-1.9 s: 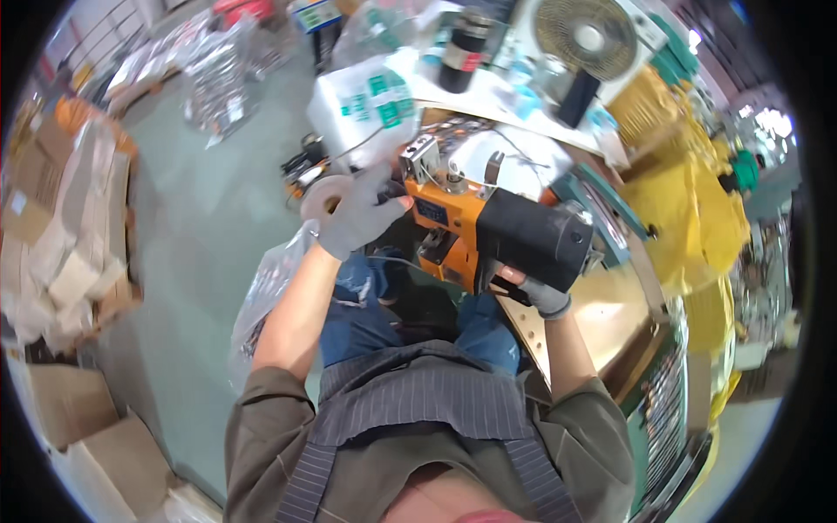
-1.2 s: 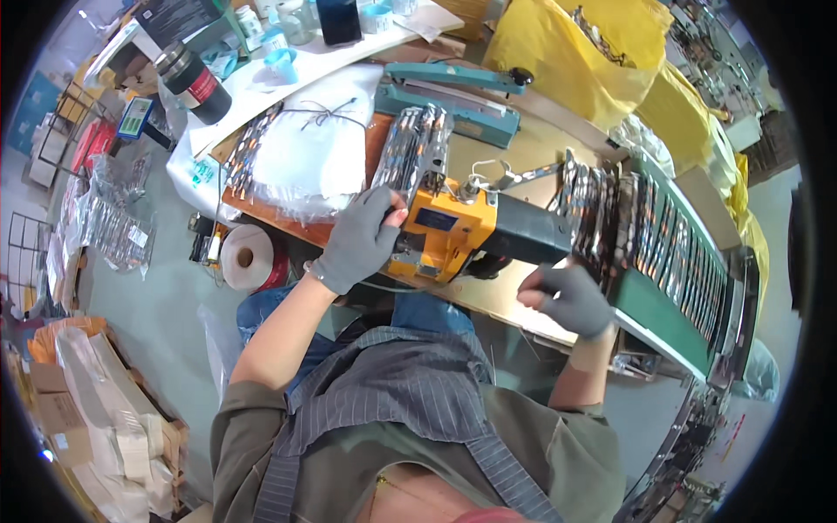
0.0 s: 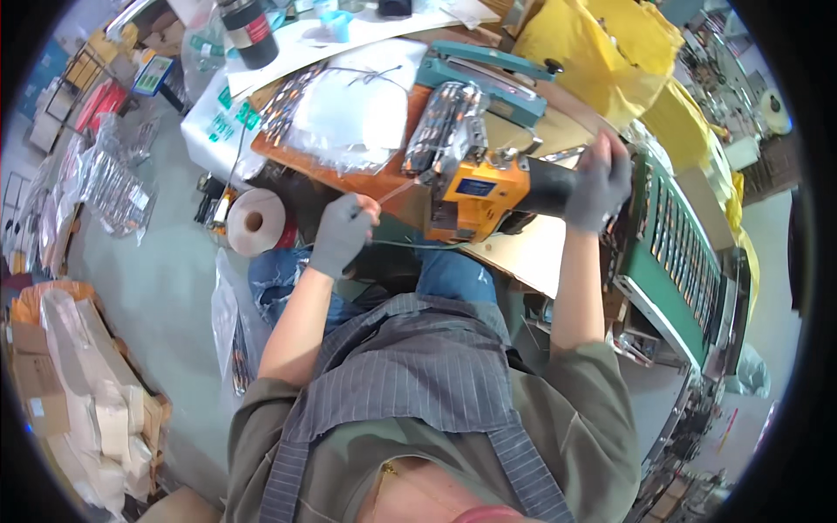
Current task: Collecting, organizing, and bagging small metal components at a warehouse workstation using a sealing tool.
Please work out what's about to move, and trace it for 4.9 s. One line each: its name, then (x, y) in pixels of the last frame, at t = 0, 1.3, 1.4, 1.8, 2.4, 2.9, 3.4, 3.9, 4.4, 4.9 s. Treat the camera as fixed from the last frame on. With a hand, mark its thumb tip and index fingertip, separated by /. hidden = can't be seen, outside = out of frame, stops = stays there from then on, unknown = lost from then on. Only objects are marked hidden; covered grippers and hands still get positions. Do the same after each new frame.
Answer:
white stitching thread: (396, 191) (479, 230) (492, 241) (490, 234) (426, 249) (432, 209) (424, 199) (430, 197) stops
left hand: (371, 210)/(372, 208) (539, 310)/(536, 302) (550, 311)/(553, 300) (539, 303)/(545, 284) (418, 402)/(432, 396) (433, 267)/(433, 261) (423, 227)/(420, 222) (434, 220)/(431, 214) stops
right hand: (583, 146)/(579, 140) (607, 301)/(599, 301) (606, 302)/(597, 297) (548, 312)/(547, 305) (505, 256)/(502, 251) (470, 267)/(463, 256) (469, 238)/(470, 227) (472, 234)/(474, 214) stops

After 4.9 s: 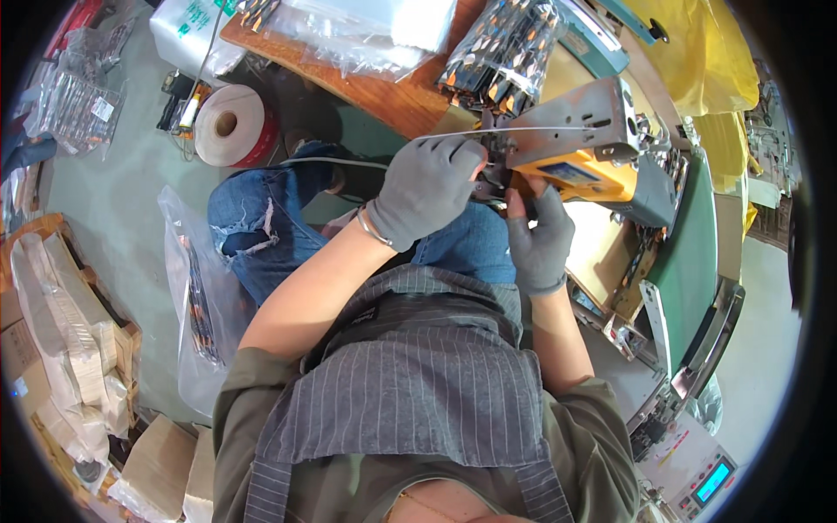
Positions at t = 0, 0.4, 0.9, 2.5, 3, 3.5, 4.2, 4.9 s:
orange and black portable bag stitching machine: (583, 166) (583, 166) (583, 166) (583, 166) (583, 166) (583, 166) (419, 142) (201, 128)
white stitching thread: (477, 131) (479, 128) (477, 142) (491, 202) hidden hidden hidden hidden
bundle of black patterned wrapped sticks: (655, 180) (655, 180) (655, 180) (655, 180) (606, 150) (597, 146) (599, 127) (620, 153)
left hand: (481, 167)/(476, 157) (476, 164)/(476, 153) (475, 185)/(475, 173) (501, 265)/(514, 247) (614, 246)/(604, 178) (616, 213)/(583, 157) (406, 203)/(401, 177) (195, 130)/(196, 131)
right hand: (513, 197)/(526, 175) (513, 195)/(527, 176) (522, 194)/(523, 184) (578, 253)/(578, 240) (652, 145)/(661, 175) (643, 145)/(651, 179) (624, 120)/(638, 149) (562, 118)/(545, 121)

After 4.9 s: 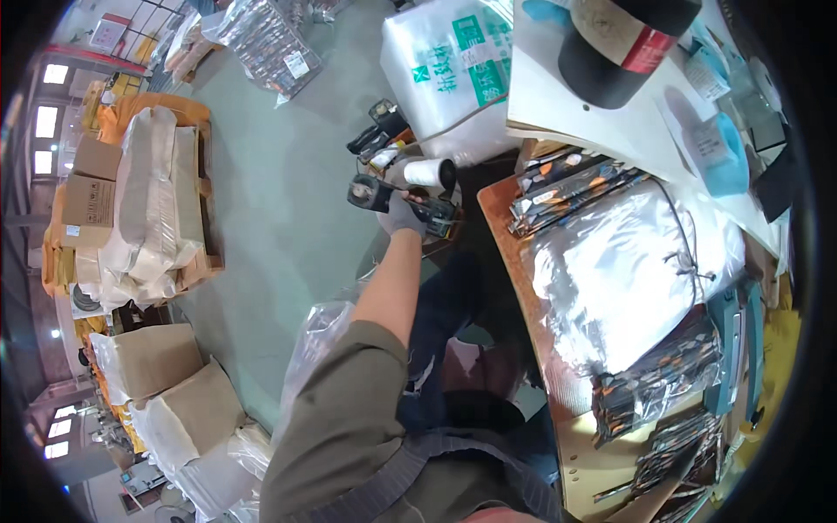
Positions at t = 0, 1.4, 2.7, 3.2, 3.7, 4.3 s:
bundle of black patterned wrapped sticks: (674, 451) (667, 488) (546, 514) (553, 496) (659, 399) (675, 423)
clear plastic bag: hidden hidden (628, 422) (564, 474) (659, 383) (678, 417)
small bunch of black patterned wrapped sticks: hidden (712, 454) (712, 454) (712, 454) (712, 421) (678, 505)
left hand: (399, 193)/(399, 194) (624, 507)/(683, 471) (668, 433)/(659, 431) outside/(510, 519) (624, 436)/(630, 427) (674, 514)/(670, 505)
right hand: (663, 407)/(655, 389) outside/(688, 480) outside/(631, 490) (538, 518)/(551, 489) (715, 419)/(721, 412) unknown

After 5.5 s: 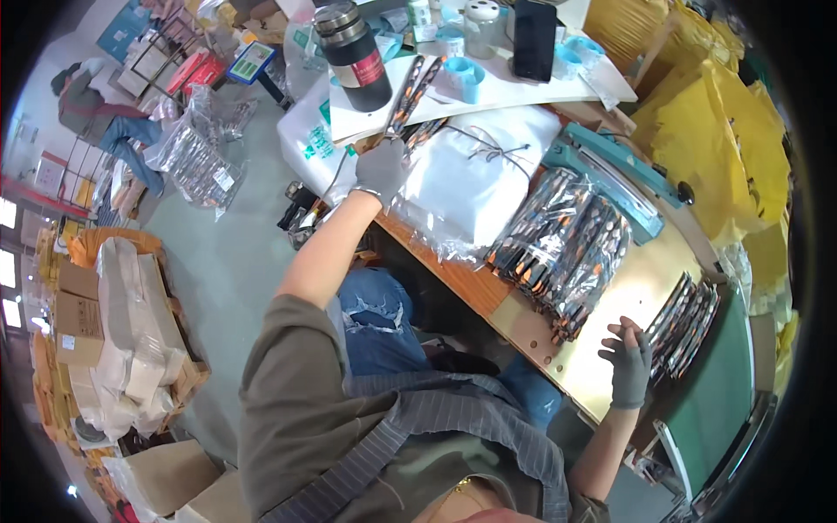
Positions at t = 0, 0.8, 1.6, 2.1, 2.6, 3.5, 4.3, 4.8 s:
bundle of black patterned wrapped sticks: (680, 327) (659, 316) (663, 327) (563, 413) (528, 377) (577, 408) (707, 341) (591, 359)
clear plastic bag: hidden hidden hidden hidden (516, 224) (577, 393) (694, 318) (578, 346)
left hand: (402, 160)/(396, 154) (628, 282)/(625, 266) (635, 365)/(659, 304) (505, 260)/(514, 250) (517, 221)/(525, 222) (577, 411)/(566, 406) (754, 270)/(746, 261) (571, 328)/(575, 304)
right hand: (633, 329)/(624, 319) (695, 296)/(700, 319) (664, 351)/(701, 299) (596, 349)/(590, 331) (574, 319)/(570, 290) (591, 416)/(595, 411) (722, 415)/(721, 420) (741, 372)/(739, 363)

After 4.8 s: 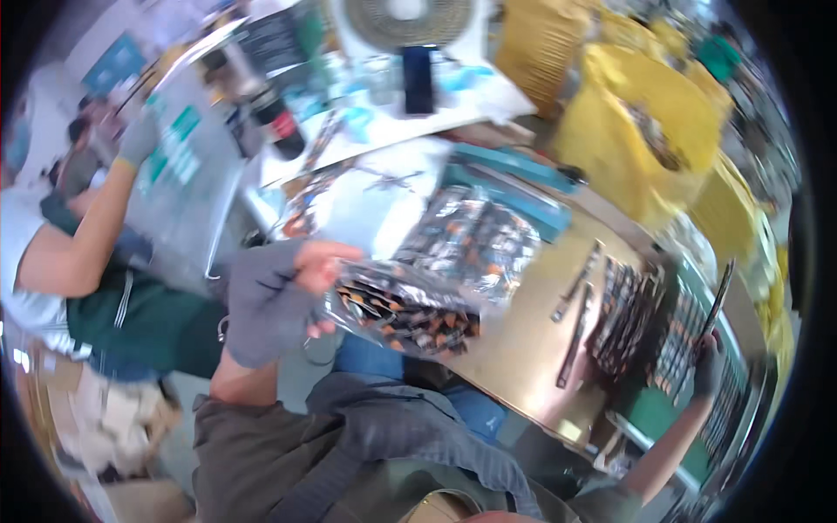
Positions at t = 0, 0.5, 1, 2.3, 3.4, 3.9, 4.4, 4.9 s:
bundle of black patterned wrapped sticks: (408, 311) (304, 313) (370, 227) (480, 255) (466, 235) (464, 245) stops
clear plastic bag: (408, 309) (304, 310) (370, 225) (481, 253) (466, 233) (464, 245) stops
single black patterned wrapped stick: (718, 301) (321, 134) hidden hidden hidden hidden hidden hidden
bundle of black patterned wrapped sticks: (625, 314) (625, 314) (625, 314) (625, 314) (625, 314) (600, 299) (582, 304) (568, 293)
left hand: (324, 257)/(344, 250) (252, 285)/(269, 284) (321, 158)/(344, 153) (497, 219)/(489, 220) (312, 196)/(308, 192) (541, 304)/(529, 298) (594, 283)/(564, 264) (586, 299)/(582, 273)
right hand: (705, 332)/(701, 324) (320, 137)/(344, 132) (550, 208)/(549, 216) (556, 180)/(567, 181) (474, 240)/(526, 228) (656, 287)/(683, 283) (609, 280)/(645, 289) (589, 294)/(585, 281)

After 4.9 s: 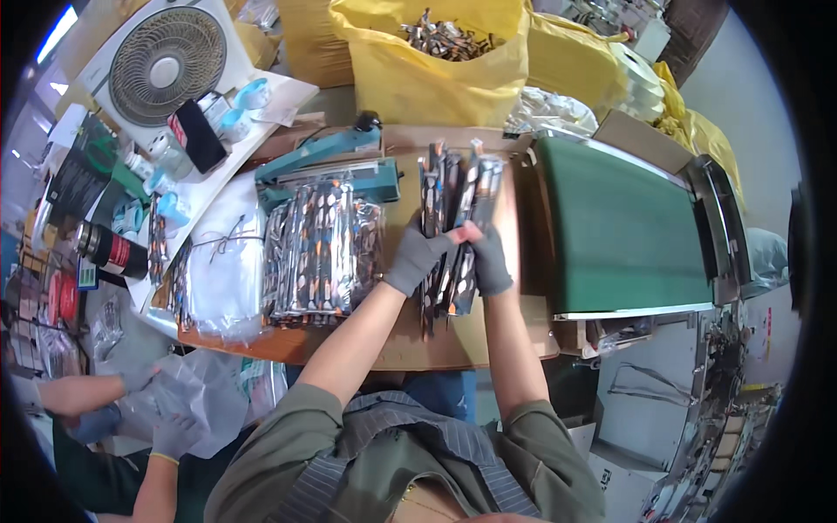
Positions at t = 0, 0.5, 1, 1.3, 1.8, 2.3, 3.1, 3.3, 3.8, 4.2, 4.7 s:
bundle of black patterned wrapped sticks: (455, 229) (436, 314) (402, 377) (401, 383) (420, 389) (427, 367) (491, 272) (411, 286) (343, 275) (348, 255) (333, 254)
clear plastic bag: hidden hidden (224, 275) (218, 283) (390, 353) (424, 381) (499, 296) (438, 334) (329, 272) (334, 247) (322, 247)
left hand: (465, 233)/(450, 209) (432, 352)/(447, 294) (228, 285)/(215, 276) (202, 261)/(219, 266) (425, 347)/(419, 332) (444, 405)/(426, 397) (470, 261)/(470, 255) (438, 295)/(453, 254) (321, 243)/(326, 225) (320, 207)/(325, 211) (315, 207)/(322, 214)
right hand: (466, 226)/(458, 213) (401, 319)/(448, 240) (363, 332)/(359, 330) (352, 334)/(338, 293) (417, 308)/(407, 287) (466, 369)/(478, 362) (599, 261)/(600, 241) (468, 314)/(490, 296) (360, 111)/(386, 106) (371, 136)/(383, 131) (373, 142)/(385, 145)

